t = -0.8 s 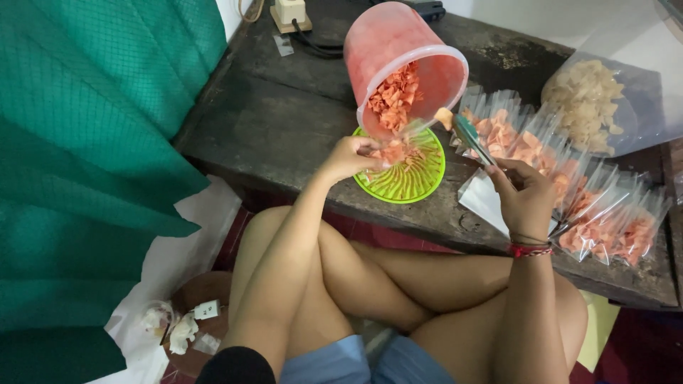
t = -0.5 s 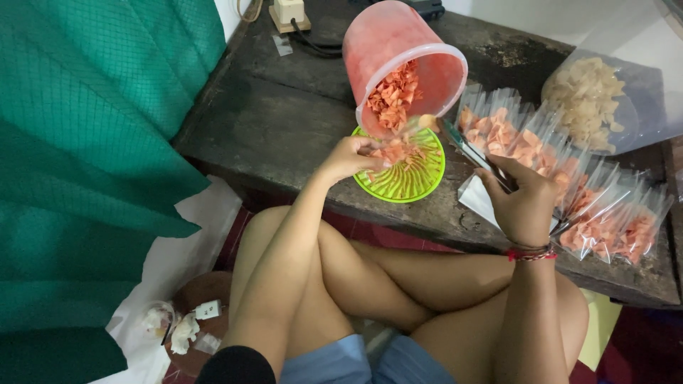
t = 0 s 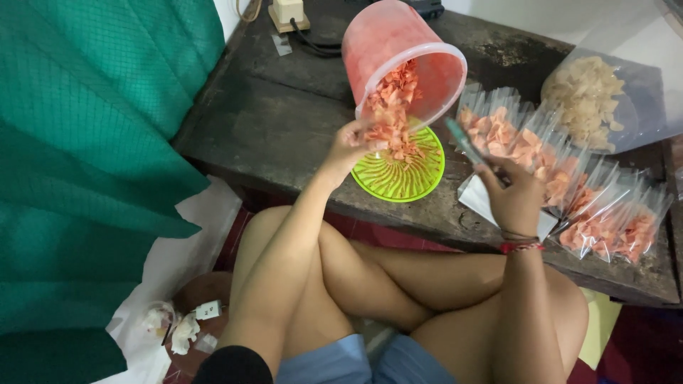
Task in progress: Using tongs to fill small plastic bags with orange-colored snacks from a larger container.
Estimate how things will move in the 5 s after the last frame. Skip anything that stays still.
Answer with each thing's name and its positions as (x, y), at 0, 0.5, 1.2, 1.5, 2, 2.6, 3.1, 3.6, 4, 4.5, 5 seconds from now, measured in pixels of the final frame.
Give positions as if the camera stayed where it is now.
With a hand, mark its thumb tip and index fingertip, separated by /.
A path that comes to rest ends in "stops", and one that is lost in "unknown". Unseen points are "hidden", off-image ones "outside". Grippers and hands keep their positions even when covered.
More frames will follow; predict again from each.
metal tongs with teal grips: (475, 156) (440, 162) (439, 161) (429, 170) (426, 175) (436, 167) (464, 144) (460, 145) (440, 166) (443, 165) (434, 179)
small clear plastic bag of orange snacks: (386, 121) (367, 105) (386, 110) (382, 110) (382, 111) (389, 125) (387, 150) (393, 151) (393, 121) (395, 117) (395, 125)
left hand: (397, 147)/(386, 119) (371, 114)/(372, 109) (387, 136)/(378, 123) (384, 131)/(377, 122) (383, 132)/(376, 127) (401, 158)/(389, 140) (392, 172)/(383, 153) (397, 177)/(391, 155) (405, 151)/(397, 136) (400, 149)/(393, 135) (396, 151)/(387, 142)
right hand: (476, 166)/(489, 158) (449, 171)/(453, 176) (445, 171)/(450, 175) (429, 185)/(445, 164) (428, 188)/(435, 174) (437, 180)/(448, 168) (473, 168)/(483, 157) (467, 168)/(479, 158) (443, 182)/(453, 168) (444, 181)/(459, 169) (429, 197)/(456, 184)

